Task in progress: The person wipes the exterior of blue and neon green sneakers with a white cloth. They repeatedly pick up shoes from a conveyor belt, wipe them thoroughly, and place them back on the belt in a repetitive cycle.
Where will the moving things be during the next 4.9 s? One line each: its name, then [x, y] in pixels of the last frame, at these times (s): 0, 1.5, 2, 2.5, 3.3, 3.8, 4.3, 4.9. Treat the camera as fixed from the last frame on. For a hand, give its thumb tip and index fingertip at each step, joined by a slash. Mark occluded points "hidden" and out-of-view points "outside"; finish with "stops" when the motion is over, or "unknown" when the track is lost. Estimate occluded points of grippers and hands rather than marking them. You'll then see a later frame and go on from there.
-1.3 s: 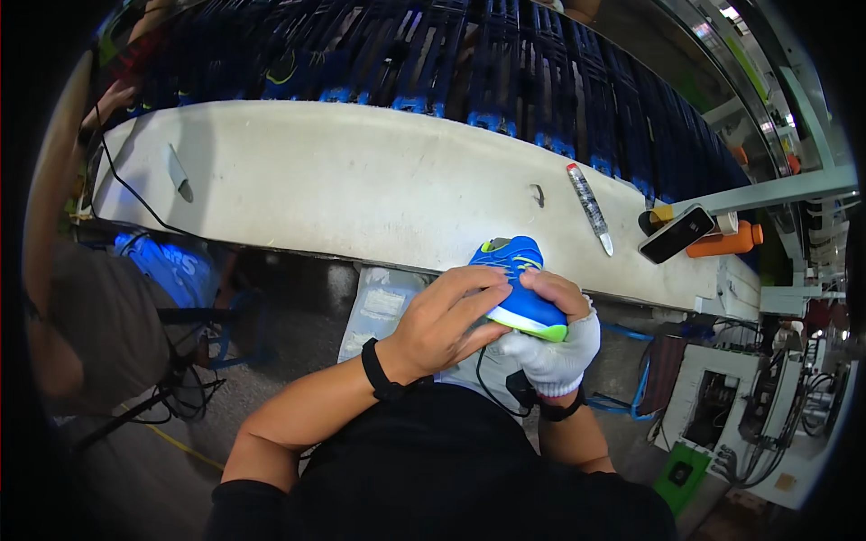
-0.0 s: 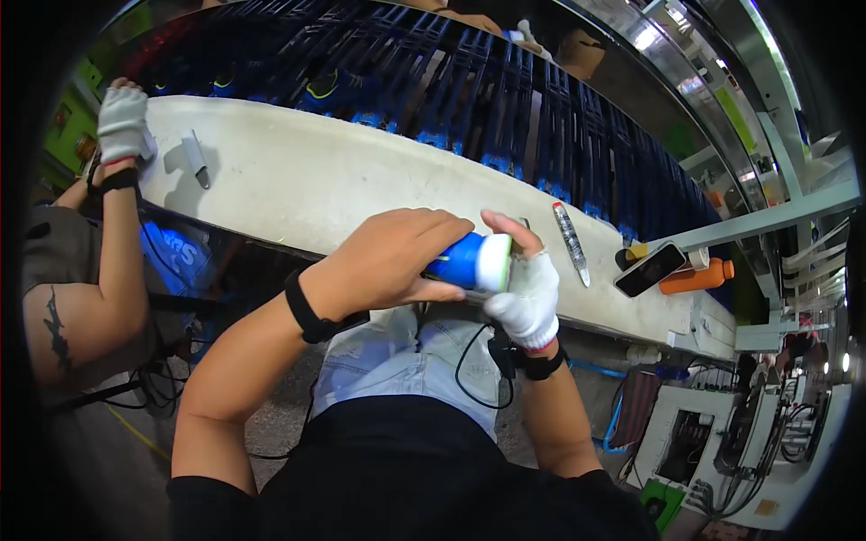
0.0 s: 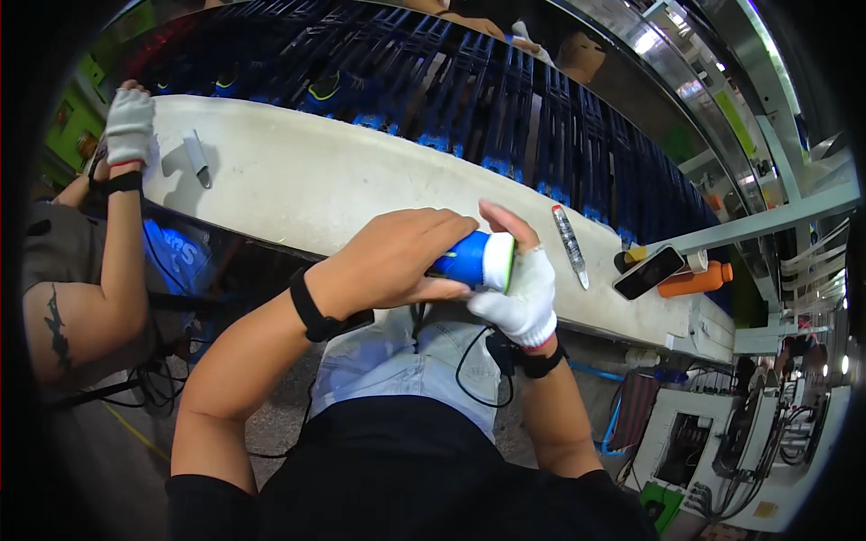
blue sneaker with white and green sole: [470, 260] [539, 276] [459, 298] [440, 296] [473, 292] [541, 300] [533, 301] hidden
blue sneaker upper with neon laces: [336, 92] [336, 92] [336, 92] [336, 92] [336, 92] [383, 98] [403, 101] [465, 220]
left hand: [455, 292]/[472, 229] [511, 294]/[539, 245] [465, 361]/[460, 283] [426, 338]/[419, 286] [470, 336]/[455, 263] [427, 117]/[423, 117] [399, 118]/[390, 82] [434, 232]/[445, 192]
right hand: [473, 286]/[491, 213] [549, 277]/[555, 238] [453, 334]/[482, 325] [437, 327]/[463, 274] [459, 364]/[515, 283] [537, 329]/[579, 289] [492, 328]/[562, 284] unknown

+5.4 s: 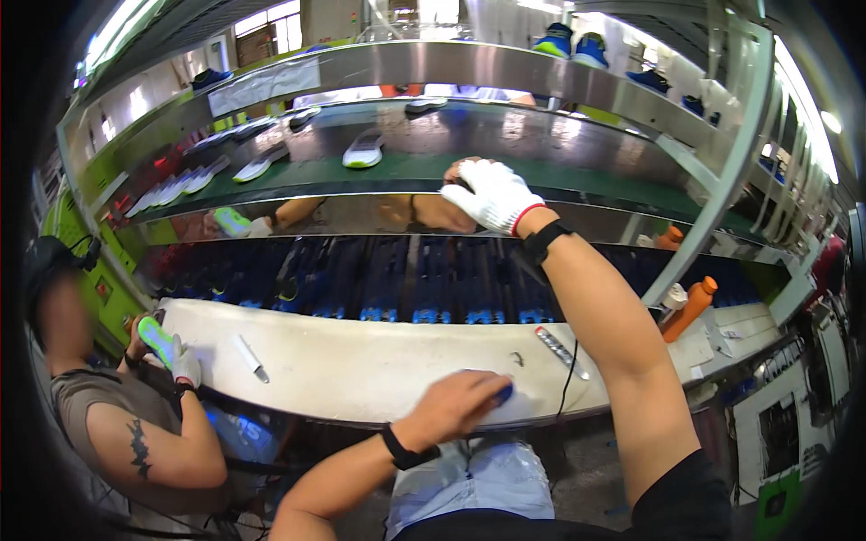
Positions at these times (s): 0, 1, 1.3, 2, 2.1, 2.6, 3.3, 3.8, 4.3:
blue sneaker upper with neon laces: [495, 392] [483, 403] [472, 405] [468, 408] [468, 410] [467, 413] [467, 414] [483, 406] [455, 411]
white and neon green shoe sole: [364, 149] [380, 161] [541, 329] [473, 439] [472, 440] [472, 441] [468, 438] [495, 441] [468, 452]
left hand: [490, 402]/[502, 379] [484, 417]/[490, 395] [468, 429]/[468, 407] [472, 450]/[456, 438] [471, 451]/[454, 440] [471, 453]/[450, 441] [468, 447]/[449, 439] [482, 432]/[489, 395] [452, 445]/[443, 432]
right hand: [445, 191]/[453, 179] [382, 197]/[398, 181] [554, 337]/[572, 318] [493, 441]/[505, 430] [481, 450]/[496, 436] [478, 457]/[496, 440] [484, 452]/[507, 440] [502, 455]/[512, 448] [479, 454]/[488, 441]

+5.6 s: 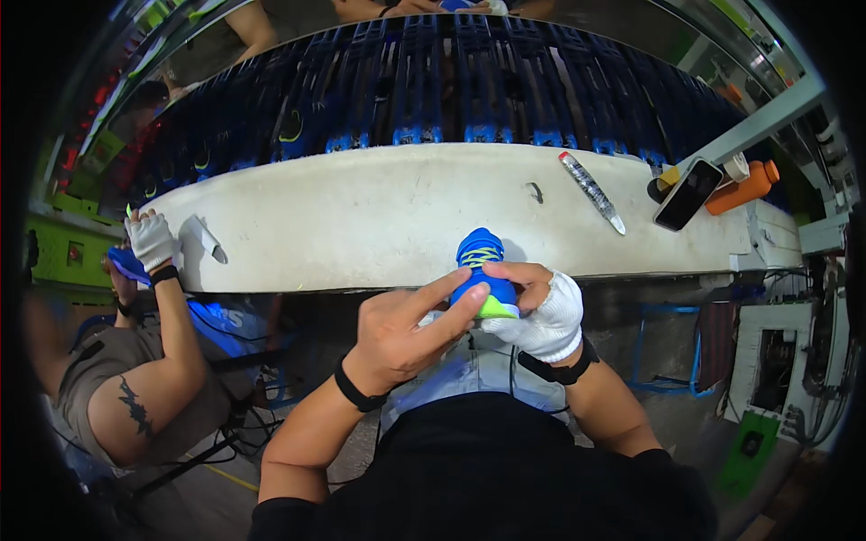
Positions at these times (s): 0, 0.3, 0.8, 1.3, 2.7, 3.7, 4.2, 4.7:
blue sneaker upper with neon laces: [483, 269] [466, 274] [459, 282] [439, 290] [522, 281] [485, 270] [459, 225] [491, 209]
white and neon green shoe sole: [492, 310] [458, 319] [451, 326] [438, 325] [536, 323] [508, 297] [511, 209] [517, 209]
left hand: [468, 324]/[479, 293] [483, 343]/[465, 255] [468, 338]/[460, 284] [437, 340]/[425, 286] [519, 335]/[501, 314] [465, 308]/[474, 255] [478, 265]/[458, 196] [498, 241]/[473, 187]
right hand: [476, 322]/[524, 311] [460, 334]/[478, 312] [467, 333]/[480, 310] [464, 330]/[479, 306] [502, 351]/[538, 289] [580, 221]/[539, 223] [482, 204]/[479, 168] [531, 177]/[506, 167]

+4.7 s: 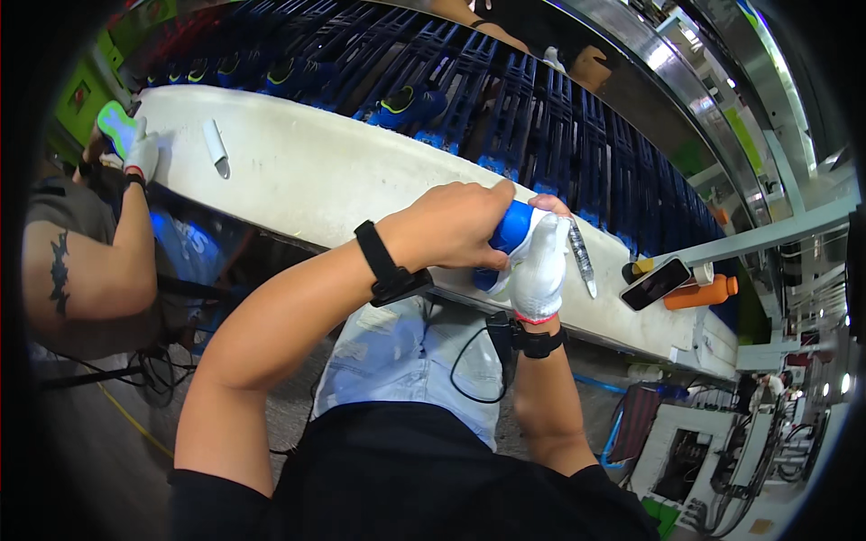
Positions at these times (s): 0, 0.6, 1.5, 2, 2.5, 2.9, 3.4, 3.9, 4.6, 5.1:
blue sneaker upper with neon laces: [506, 233] [553, 285] [439, 282] [440, 293] [454, 299] [527, 317] [548, 306] [673, 266] hidden hidden
white and neon green shoe sole: [528, 241] [491, 269] [432, 312] [444, 322] [469, 329] [534, 352] [547, 327] [655, 298] hidden hidden
blue sneaker upper with neon laces: [409, 108] [409, 108] [409, 108] [409, 108] [409, 108] [409, 108] [462, 113] [437, 226] [559, 266] [563, 301]
left hand: [500, 262]/[496, 209] [536, 298]/[551, 252] [429, 335]/[450, 245] [429, 335]/[455, 272] [439, 354]/[469, 270] [464, 164]/[479, 111] [434, 129]/[432, 91] [410, 228]/[416, 188] [510, 282]/[538, 260] [510, 319]/[545, 307]
right hand: [554, 219]/[531, 204] [574, 259]/[558, 224] [435, 328]/[464, 324] [439, 321]/[463, 274] [508, 297]/[493, 275] [491, 355]/[555, 304] [546, 335]/[583, 304] [692, 341]/[717, 311] outside outside

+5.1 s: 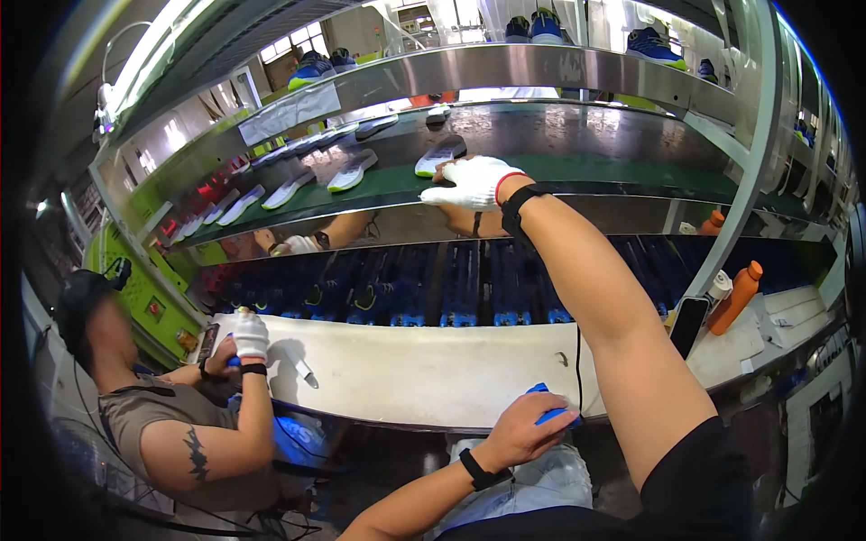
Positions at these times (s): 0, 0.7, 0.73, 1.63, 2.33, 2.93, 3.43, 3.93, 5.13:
blue sneaker upper with neon laces: [555, 410] [512, 413] [511, 413] [519, 404] [518, 409] [500, 415] [488, 420] [475, 426] [524, 423]
white and neon green shoe sole: [440, 157] [502, 224] [526, 246] [527, 431] [521, 432] [492, 441] [490, 441] [483, 445] [542, 451]
left hand: [561, 431]/[577, 412] [519, 440]/[529, 412] [519, 440]/[530, 413] [521, 445]/[503, 432] [514, 442]/[494, 434] [505, 461]/[502, 396] [485, 454]/[488, 419] [470, 454]/[449, 417] [546, 464]/[532, 448]
right hand: [427, 200]/[441, 178] [538, 263]/[539, 249] [555, 285]/[562, 272] [531, 449]/[550, 434] [525, 444]/[549, 436] [491, 459]/[509, 443] [501, 461]/[511, 442] [485, 458]/[500, 444] [522, 470]/[551, 429]

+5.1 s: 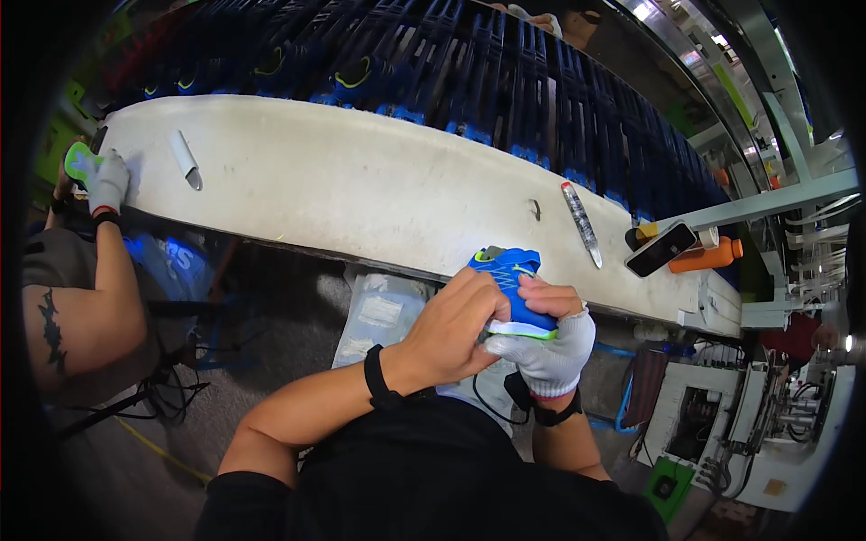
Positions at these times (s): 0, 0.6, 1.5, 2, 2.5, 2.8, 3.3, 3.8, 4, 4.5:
blue sneaker upper with neon laces: [514, 287] [508, 291] [455, 200] [512, 210] [526, 265] [455, 265] [435, 275] [433, 278] [439, 283] [444, 278]
white and neon green shoe sole: [521, 330] [509, 329] [499, 209] [542, 207] [547, 263] [454, 305] [413, 323] [430, 322] [445, 329] [450, 318]
left hand: [504, 340]/[498, 318] [465, 313]/[485, 282] [455, 241]/[443, 177] [512, 243]/[500, 186] [505, 283]/[528, 231] [450, 340]/[476, 255] [417, 334]/[446, 272] [414, 335]/[452, 293] [419, 340]/[462, 307] [426, 333]/[471, 299]
right hand: [482, 346]/[529, 301] [498, 341]/[535, 320] [527, 174]/[513, 161] [570, 185]/[527, 167] [548, 256]/[546, 188] [463, 302]/[488, 269] [439, 327]/[460, 322] [437, 322]/[450, 254] [451, 318]/[454, 258] [487, 259]/[474, 251]

